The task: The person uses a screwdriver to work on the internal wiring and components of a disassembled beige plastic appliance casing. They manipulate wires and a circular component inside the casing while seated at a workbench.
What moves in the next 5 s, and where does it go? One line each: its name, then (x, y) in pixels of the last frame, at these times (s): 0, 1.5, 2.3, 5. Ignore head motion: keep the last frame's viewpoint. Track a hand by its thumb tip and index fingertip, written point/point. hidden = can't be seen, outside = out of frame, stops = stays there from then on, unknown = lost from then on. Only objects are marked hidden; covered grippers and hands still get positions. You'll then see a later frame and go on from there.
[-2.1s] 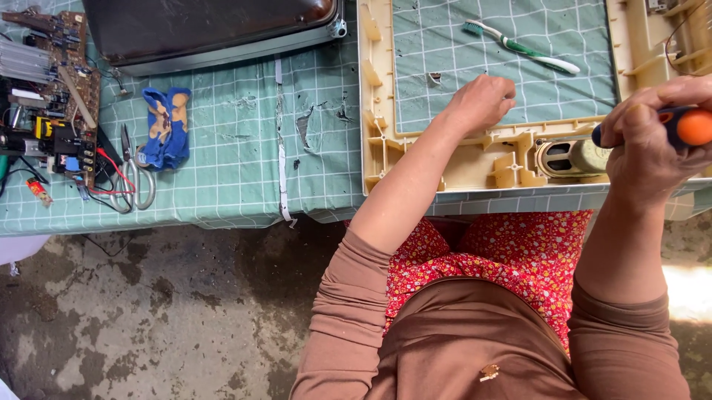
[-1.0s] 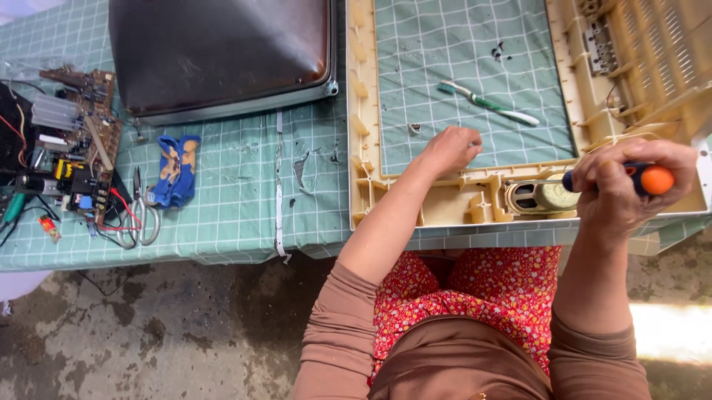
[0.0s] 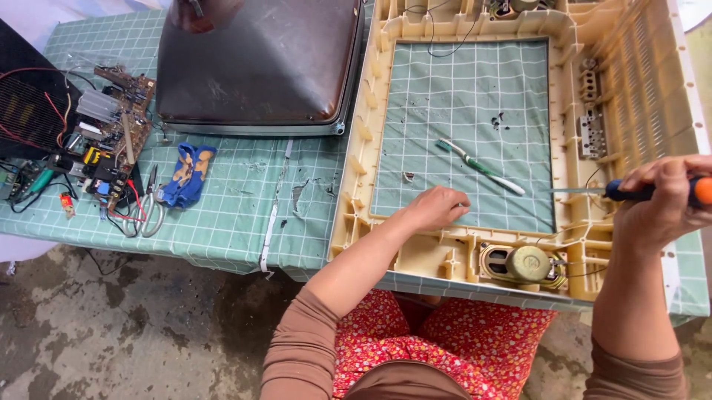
blue and orange screwdriver: (625, 191) (618, 196) hidden (629, 215)
left hand: (463, 210)/(464, 206) (478, 183)/(484, 176) (473, 199)/(484, 190) (477, 215)/(491, 206)
right hand: (678, 163)/(682, 168) (664, 167)/(676, 171) unknown

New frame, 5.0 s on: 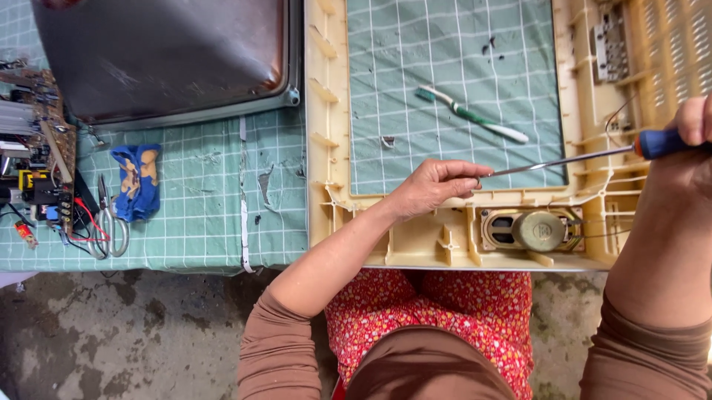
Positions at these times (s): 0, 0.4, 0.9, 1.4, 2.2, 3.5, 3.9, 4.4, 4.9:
blue and orange screwdriver: (654, 144) (671, 139) (703, 155) outside outside outside stops
left hand: (473, 187)/(488, 173) (472, 191)/(482, 182) (574, 225)/(591, 220) (586, 218)/(582, 216) (589, 213)/(586, 213) (578, 204)/(572, 207) stops
right hand: (711, 108)/(710, 125) outside outside outside outside outside outside outside outside

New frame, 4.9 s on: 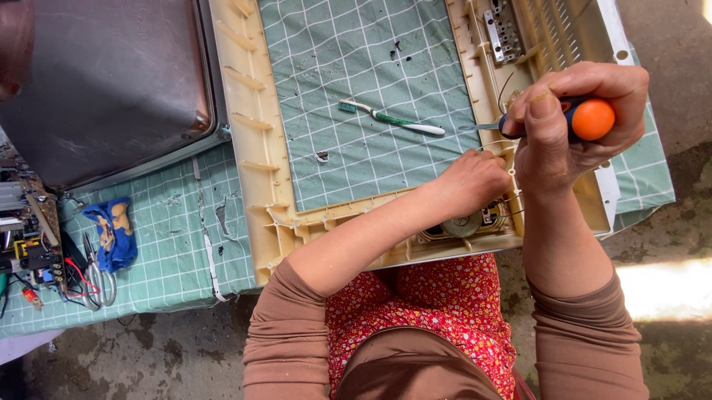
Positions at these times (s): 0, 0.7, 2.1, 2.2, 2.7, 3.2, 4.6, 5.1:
blue and orange screwdriver: (504, 127) (501, 129) (623, 233) (630, 239) (587, 237) (583, 227) (566, 217) (569, 207)
left hand: (500, 183)/(494, 186) (499, 187)/(497, 191) (418, 198)/(416, 189) (420, 203)/(418, 191) stops

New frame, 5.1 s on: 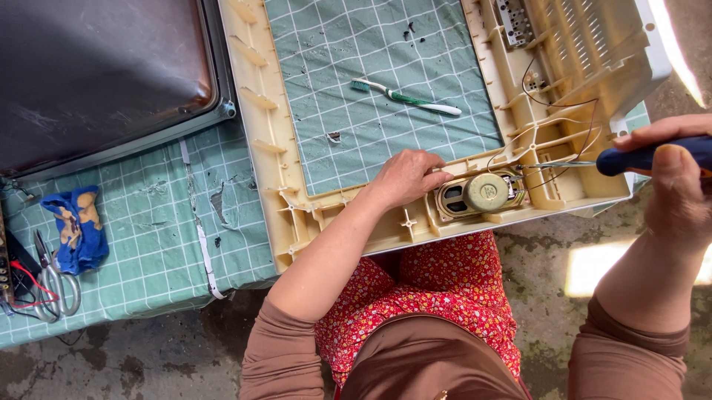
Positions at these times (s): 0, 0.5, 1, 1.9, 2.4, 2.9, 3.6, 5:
blue and orange screwdriver: (614, 162) (619, 155) (630, 156) (623, 151) (620, 155) (627, 144) (621, 150) (628, 141)
right hand: (662, 141)/(655, 124) (692, 139)/(680, 114) (685, 149)/(690, 119) (660, 142)/(660, 152) (653, 156)/(662, 135) (660, 125)/(658, 147) (654, 134)/(684, 124) (668, 122)/(654, 144)

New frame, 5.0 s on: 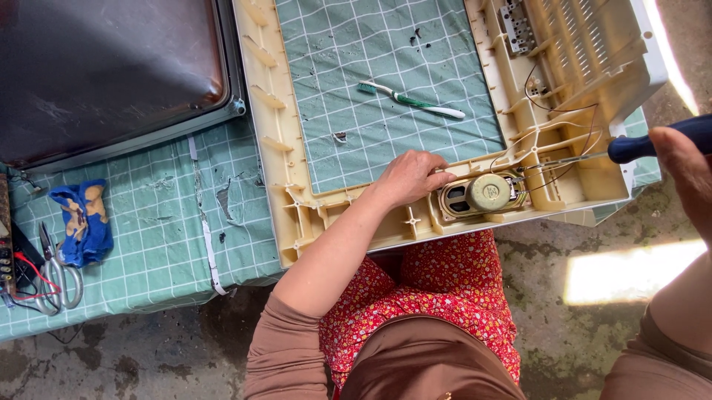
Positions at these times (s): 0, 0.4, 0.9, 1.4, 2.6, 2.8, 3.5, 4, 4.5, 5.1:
blue and orange screwdriver: (625, 150) (614, 158) (620, 160) (619, 151) (613, 153) (623, 151) (619, 150) (608, 167) (625, 154) (615, 160)
right hand: (663, 132)/(650, 153) (672, 146)/(683, 110) (668, 145)/(674, 122) (678, 129)/(688, 121) (671, 135)/(691, 104) (683, 122)/(662, 148) (656, 143)/(677, 120) (646, 175)/(659, 153) (686, 146)/(683, 113) (682, 151)/(678, 118)

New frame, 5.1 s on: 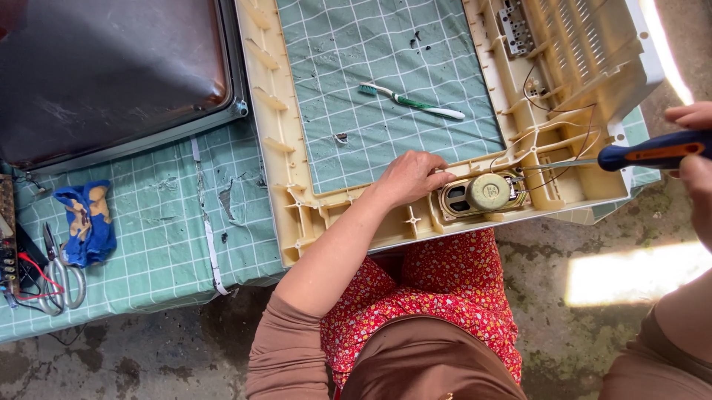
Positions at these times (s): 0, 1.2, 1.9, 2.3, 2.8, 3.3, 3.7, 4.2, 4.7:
blue and orange screwdriver: (615, 158) (620, 149) (607, 163) (618, 146) (623, 156) hidden hidden hidden (647, 148)
left hand: (450, 177)/(442, 174) (450, 176)/(442, 173) (449, 176)/(442, 174) (448, 175)/(441, 172) (620, 187)/(629, 106) (706, 136)/(701, 141) (704, 150)/(694, 144) (688, 140)/(677, 147) (614, 198)/(624, 128)
right hand: (681, 148)/(677, 116) (683, 142)/(690, 103) (641, 168)/(660, 136) (650, 119)/(673, 120) (595, 146)/(650, 129) (593, 150)/(638, 117) (596, 164)/(632, 117) (616, 179)/(625, 113) (621, 168)/(641, 122)

